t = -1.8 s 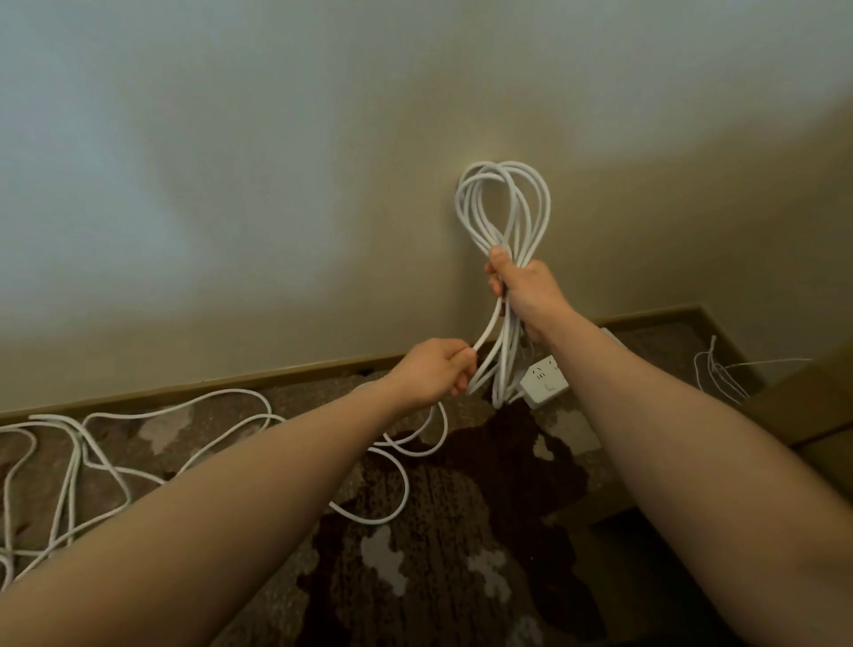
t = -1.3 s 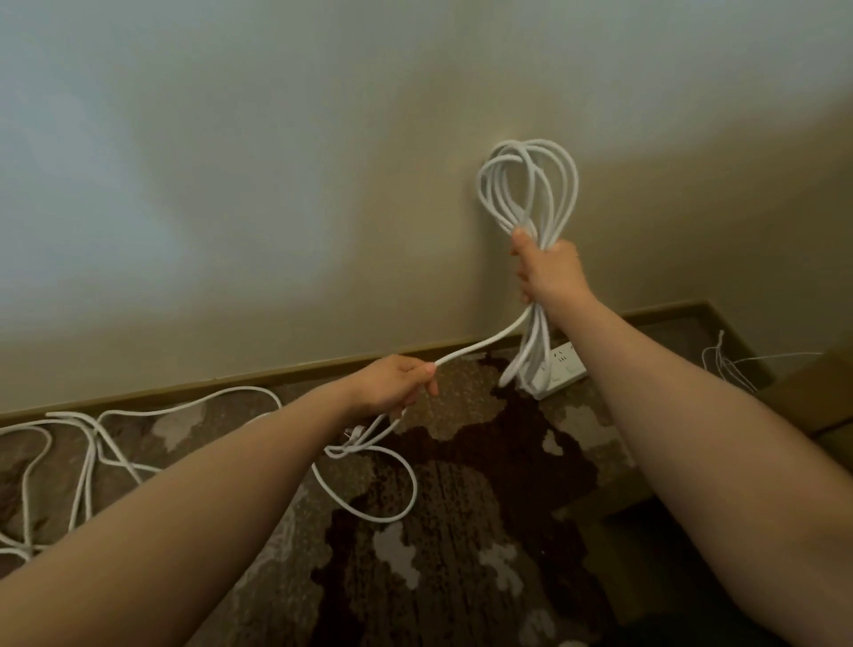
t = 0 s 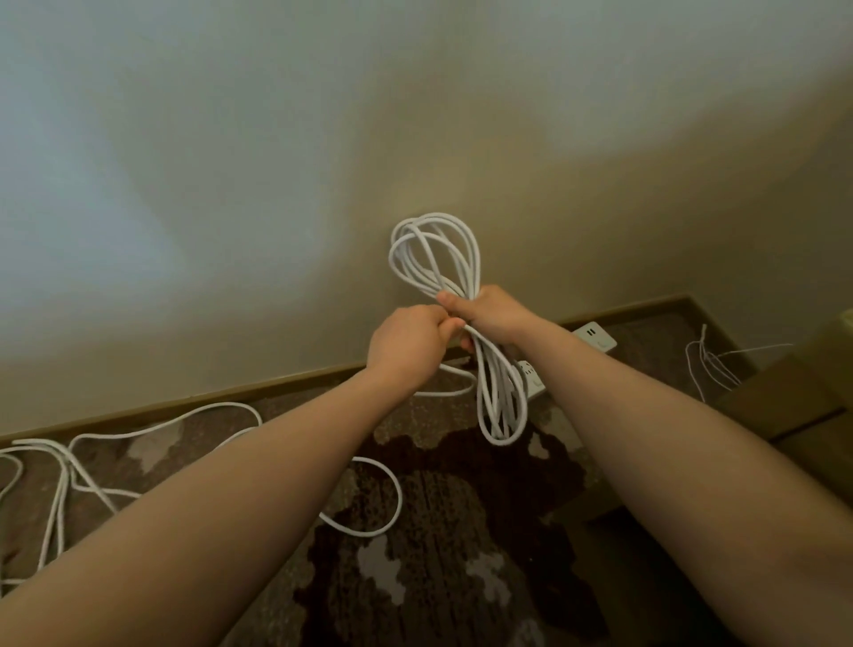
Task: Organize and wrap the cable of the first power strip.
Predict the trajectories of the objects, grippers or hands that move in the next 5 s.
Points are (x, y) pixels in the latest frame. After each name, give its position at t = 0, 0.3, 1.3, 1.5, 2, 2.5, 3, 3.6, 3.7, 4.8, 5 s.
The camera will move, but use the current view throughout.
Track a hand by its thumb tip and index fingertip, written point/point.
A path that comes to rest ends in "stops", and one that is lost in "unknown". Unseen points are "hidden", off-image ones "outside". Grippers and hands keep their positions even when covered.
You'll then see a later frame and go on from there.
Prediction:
white power strip with cable: (464, 307) (463, 304) (489, 293) (481, 298) (492, 284) (482, 299) (466, 290) (479, 278) (484, 274) (451, 313) (449, 310)
left hand: (457, 313)/(449, 336) (444, 306)/(429, 331) (379, 296)/(374, 313) (365, 258)/(378, 281) (347, 285)/(358, 306) (391, 283)/(400, 308) (451, 318)/(449, 343) (437, 339)/(446, 361) (431, 351)/(437, 375) (435, 313)/(429, 302) (432, 306)/(435, 279)
right hand: (438, 293)/(452, 328) (433, 290)/(450, 324) (455, 283)/(476, 312) (452, 293)/(466, 317) (466, 278)/(471, 300) (451, 289)/(462, 319) (428, 292)/(450, 312) (449, 266)/(456, 282) (455, 260)/(462, 280) (434, 321)/(447, 328) (439, 323)/(447, 330)

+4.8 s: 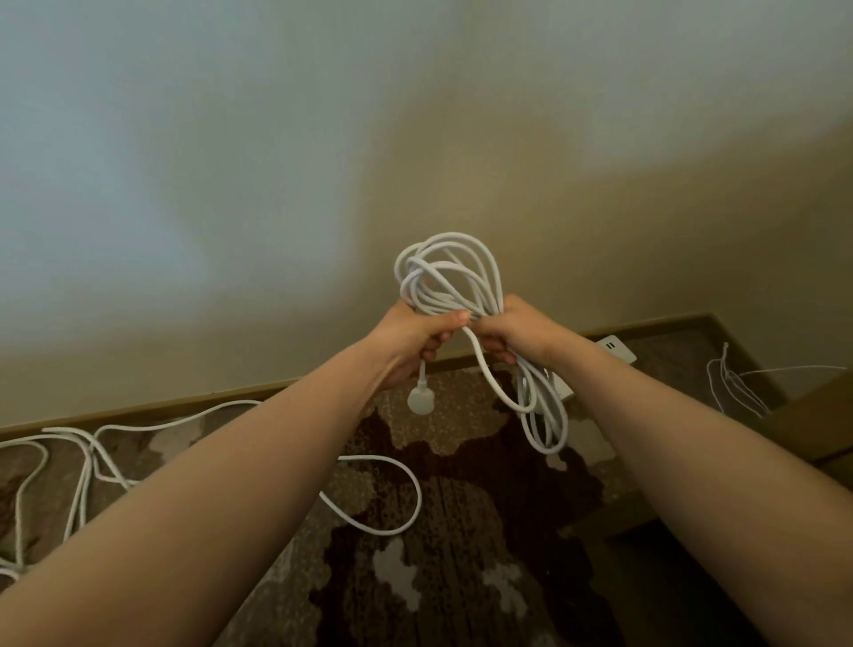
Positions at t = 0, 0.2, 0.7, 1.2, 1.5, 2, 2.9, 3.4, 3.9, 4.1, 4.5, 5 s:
white power strip with cable: (482, 320) (483, 318) (467, 331) (460, 320) (459, 321) (464, 328) (486, 281) (445, 346) (449, 328) (447, 323) (457, 314) (461, 318)
left hand: (467, 319)/(461, 309) (465, 313)/(469, 286) (446, 274)/(443, 307) (398, 272)/(404, 301) (400, 284)/(400, 318) (435, 302)/(433, 303) (458, 357)/(463, 373) (418, 289)/(409, 294) (391, 329)/(412, 347) (389, 312)/(402, 329) (427, 313)/(413, 327) (400, 313)/(409, 321)
right hand: (464, 327)/(477, 335) (470, 330)/(481, 337) (452, 342)/(438, 331) (457, 343)/(453, 338) (456, 336)/(458, 335) (457, 335)/(484, 341) (498, 267)/(499, 308) (451, 323)/(465, 350) (448, 315)/(459, 323) (448, 317)/(441, 298) (459, 302)/(455, 291) (457, 310)/(452, 299)

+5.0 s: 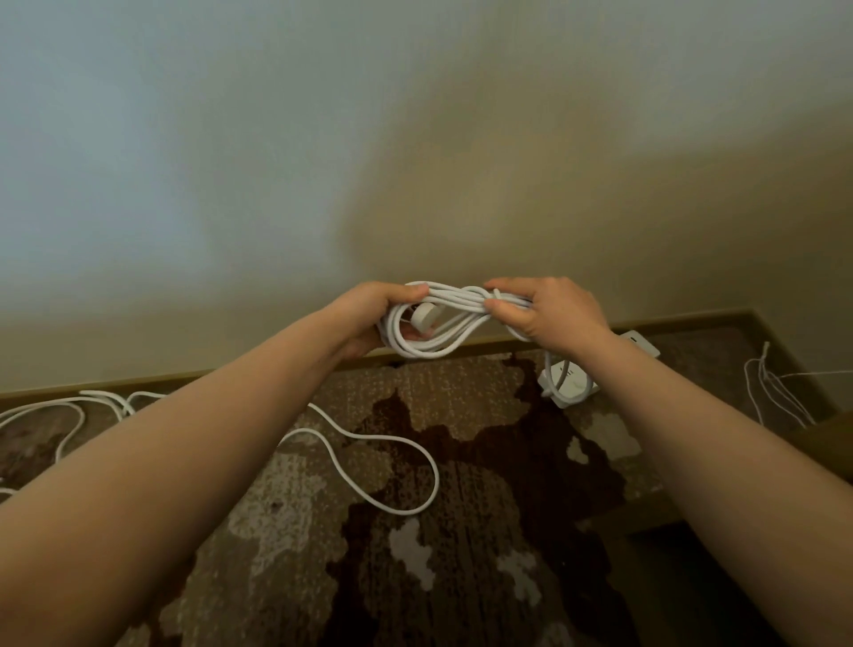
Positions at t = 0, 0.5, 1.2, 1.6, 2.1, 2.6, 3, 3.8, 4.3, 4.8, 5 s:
white power strip with cable: (490, 302) (498, 307) (506, 298) (510, 284) (517, 277) (516, 287) (518, 295) (508, 305) (514, 353) (583, 380) (606, 385)
left hand: (429, 294)/(437, 303) (448, 285)/(450, 299) (434, 278)/(436, 258) (455, 273)/(439, 212) (442, 291)/(430, 274) (410, 287)/(427, 274) (435, 304)/(430, 268) (408, 247)/(416, 262) (465, 269)/(456, 302) (586, 308)/(563, 306) (578, 336)/(580, 332)
right hand: (488, 293)/(482, 282) (494, 304)/(492, 294) (508, 286)/(497, 294) (512, 274)/(503, 298) (518, 269)/(514, 294) (520, 271)/(495, 273) (519, 275)/(481, 277) (503, 298)/(501, 297) (509, 346)/(518, 371) (593, 382)/(588, 411) (627, 393)/(604, 410)

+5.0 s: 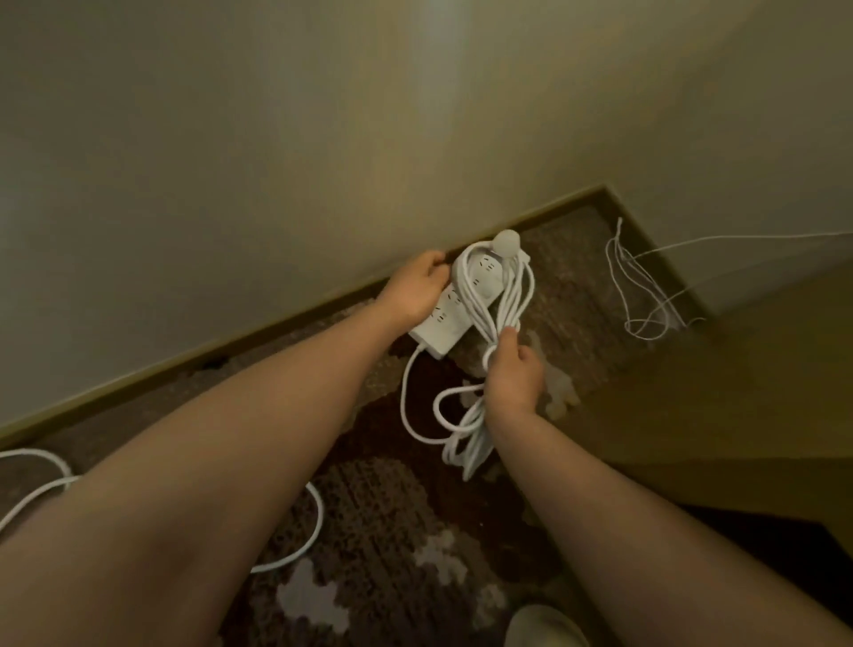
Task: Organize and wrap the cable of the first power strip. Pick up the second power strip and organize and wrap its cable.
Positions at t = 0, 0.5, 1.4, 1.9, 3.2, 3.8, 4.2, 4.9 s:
white power strip with cable: (490, 327) (494, 311) (474, 292) (406, 351) (406, 351) (406, 351) (406, 351) hidden
blue-socket power strip with cable: (319, 514) (319, 514) (319, 514) (319, 514) outside hidden hidden hidden
left hand: (448, 269)/(447, 260) (418, 318)/(440, 313) (363, 332)/(382, 314) outside outside unknown
right hand: (513, 328)/(494, 356) (522, 338)/(531, 361) (496, 303)/(528, 315) (139, 398)/(149, 400) outside unknown

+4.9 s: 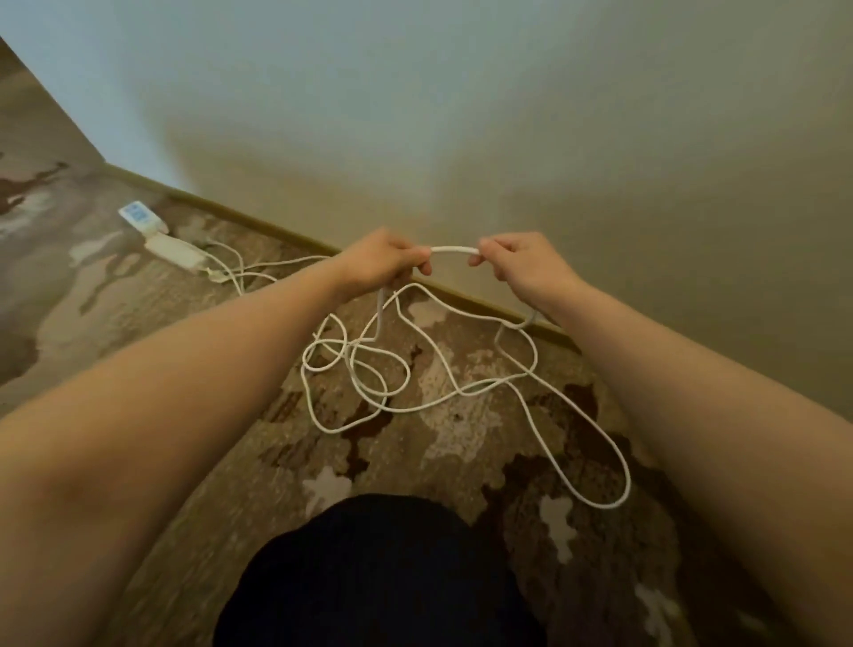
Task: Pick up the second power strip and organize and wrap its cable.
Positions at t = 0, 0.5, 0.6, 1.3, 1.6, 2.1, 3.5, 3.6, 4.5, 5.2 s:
blue-socket power strip with cable: (453, 249) (402, 350) (362, 339) (381, 336) (391, 363) (346, 331) (522, 255) (533, 245) (393, 303) (538, 355)
left hand: (427, 251)/(429, 273) (297, 325)/(295, 344) (320, 302)/(319, 320) (314, 350)/(305, 369) (375, 369)/(372, 379) (268, 324)/(254, 336) (463, 305)/(485, 288) (477, 329)/(485, 325) (500, 175)/(489, 209) (522, 155)/(526, 178)
right hand: (480, 240)/(472, 261) (499, 323)/(497, 339) (443, 320)/(443, 321) (457, 329)/(462, 345) (382, 362)/(394, 370) (431, 354)/(439, 370) (516, 250)/(513, 282) (524, 242)/(528, 274) (570, 236)/(581, 271) (544, 247)/(537, 265)

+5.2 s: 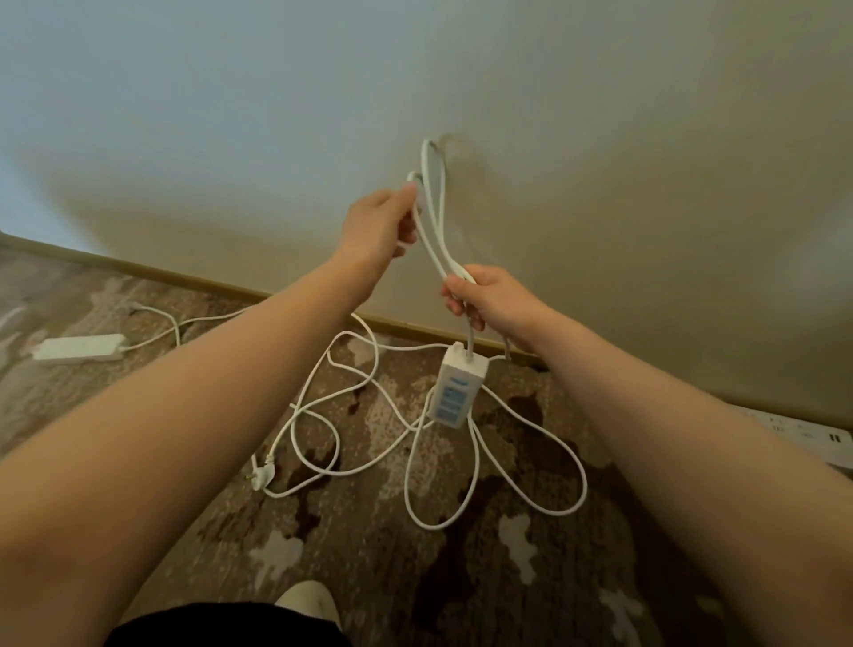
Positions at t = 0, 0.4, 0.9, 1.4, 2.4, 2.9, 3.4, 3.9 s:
blue-socket power strip with cable: (457, 386) (445, 386) (540, 357) (629, 270) hidden (804, 219) (788, 454) (776, 522)
left hand: (408, 195)/(415, 215) (469, 371)/(455, 353) (506, 291)/(501, 311) (533, 232)/(539, 249) unknown
right hand: (448, 278)/(444, 296) (454, 248)/(448, 266) (548, 300)/(536, 310) (598, 306)/(607, 243) unknown

